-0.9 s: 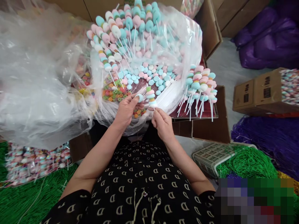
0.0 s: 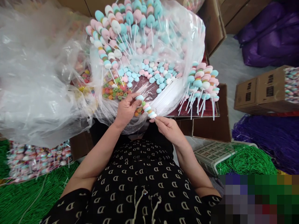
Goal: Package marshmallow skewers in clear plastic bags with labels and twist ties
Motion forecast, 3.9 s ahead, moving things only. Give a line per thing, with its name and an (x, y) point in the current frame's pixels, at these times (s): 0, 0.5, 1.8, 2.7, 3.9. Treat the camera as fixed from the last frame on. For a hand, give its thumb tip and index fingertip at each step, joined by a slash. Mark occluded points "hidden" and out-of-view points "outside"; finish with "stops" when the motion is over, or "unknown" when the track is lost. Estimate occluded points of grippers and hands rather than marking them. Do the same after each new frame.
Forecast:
blue and white marshmallow skewer: (147, 108) (147, 109) (140, 106) (134, 84) (104, 62)
small blue marshmallow: (140, 98) (141, 100) (134, 95) hidden hidden
left hand: (143, 100)/(141, 96) (142, 101)/(143, 97) (134, 88)/(137, 93) (129, 94)/(133, 91) (106, 86)/(125, 82)
right hand: (154, 120)/(148, 123) (150, 119)/(144, 122) (141, 113)/(141, 120) (139, 101)/(139, 109) (114, 120)/(108, 109)

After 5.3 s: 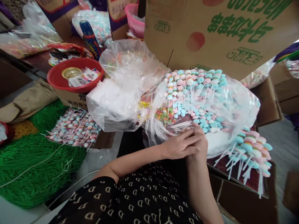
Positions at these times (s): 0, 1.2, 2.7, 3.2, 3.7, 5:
large crumpled clear plastic bag: (122, 100) (112, 97) (115, 95) (122, 92) (119, 93) (120, 95)
left hand: (201, 150)/(208, 140) (117, 88)/(122, 88) (128, 90)/(134, 88) (140, 98)/(147, 92) (133, 94)/(137, 90) (131, 98)/(132, 88)
right hand: (197, 125)/(193, 123) (137, 112)/(134, 104) (129, 108)/(133, 95) (139, 102)/(137, 101) (134, 110)/(132, 95) (143, 102)/(138, 92)

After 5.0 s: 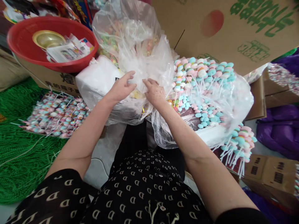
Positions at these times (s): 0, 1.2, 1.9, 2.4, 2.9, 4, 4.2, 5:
large crumpled clear plastic bag: (126, 81) (128, 79) (128, 71) (128, 70) (128, 72) (126, 78) stops
dark grey cloth: hidden hidden hidden hidden hidden (156, 118) (156, 119) (163, 105)
left hand: (136, 86)/(137, 74) (128, 92)/(133, 90) (127, 74)/(129, 62) (139, 85)/(140, 77) (138, 84)/(139, 76) (149, 96)/(151, 94) (150, 119)/(152, 116) (166, 100)/(163, 98)
right hand: (148, 92)/(143, 80) (148, 92)/(147, 78) (142, 88)/(137, 83) (152, 103)/(143, 97) (162, 114)/(158, 117) (155, 125)/(148, 124) (162, 120)/(156, 120) (161, 107)/(163, 97)

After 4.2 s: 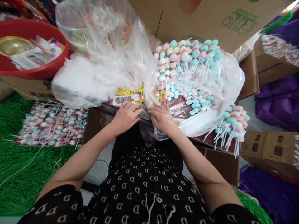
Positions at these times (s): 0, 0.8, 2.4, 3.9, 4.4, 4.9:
large crumpled clear plastic bag: (103, 75) (103, 75) (103, 75) (103, 72) (102, 68) (101, 64)
dark grey cloth: (144, 113) (145, 98) (102, 62) (89, 53) stops
left hand: (139, 114)/(140, 111) (148, 92)/(146, 91) (102, 60)/(106, 48) (140, 82)/(139, 76) unknown
right hand: (151, 114)/(146, 114) (146, 100)/(146, 90) (157, 100)/(153, 89) (145, 106)/(138, 98) (151, 106)/(144, 100) (154, 106)/(147, 99)

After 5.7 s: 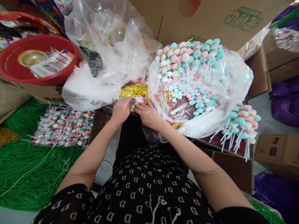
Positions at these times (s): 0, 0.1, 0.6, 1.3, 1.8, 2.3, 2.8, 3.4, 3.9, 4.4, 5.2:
stack of printed clear wrappers: (134, 103) (134, 104) (134, 103) (133, 102) (128, 103) stops
single printed clear wrapper: hidden hidden (136, 102) (137, 101) (151, 102) (162, 113) (168, 119) (178, 120) (192, 121) (189, 119) (194, 126)
pink-topped marshmallow skewer: hidden hidden hidden hidden hidden hidden hidden hidden hidden (235, 117) (210, 106)
left hand: (128, 103)/(132, 97) (130, 104)/(134, 99) (135, 99)/(134, 101) (133, 96)/(133, 99) (151, 104)/(150, 99) (161, 115)/(161, 114) (168, 115)/(160, 123) (176, 118)/(172, 118) (187, 115)/(181, 118) (192, 113)/(183, 115) (184, 119)/(181, 122)
right hand: (140, 113)/(132, 111) (146, 114)/(138, 111) (151, 113)/(143, 110) (151, 114)/(144, 112) (154, 101)/(154, 104) (163, 113)/(161, 110) (175, 113)/(171, 123) (190, 112)/(182, 121) (218, 123)/(207, 119) (227, 127)/(222, 129) (220, 131)/(206, 131)

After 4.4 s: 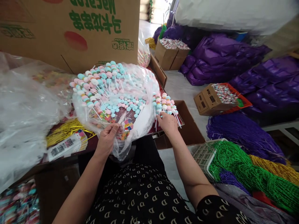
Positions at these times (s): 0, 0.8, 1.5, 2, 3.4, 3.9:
single printed clear wrapper: (124, 129) (128, 133) (126, 133) (127, 133) (122, 136) (105, 129)
pink-topped marshmallow skewer: (158, 106) (126, 114) (127, 113) (129, 113) (117, 114) (132, 123)
left hand: (119, 125)/(120, 127) (120, 132)/(122, 134) (119, 132)/(122, 133) (120, 132)/(122, 132) (117, 134)/(118, 136) (91, 131)/(94, 134)
right hand: (158, 115)/(159, 117) (140, 128)/(137, 131) (138, 128)/(137, 131) (139, 127)/(137, 130) (128, 129)/(129, 132) (142, 134)/(143, 137)

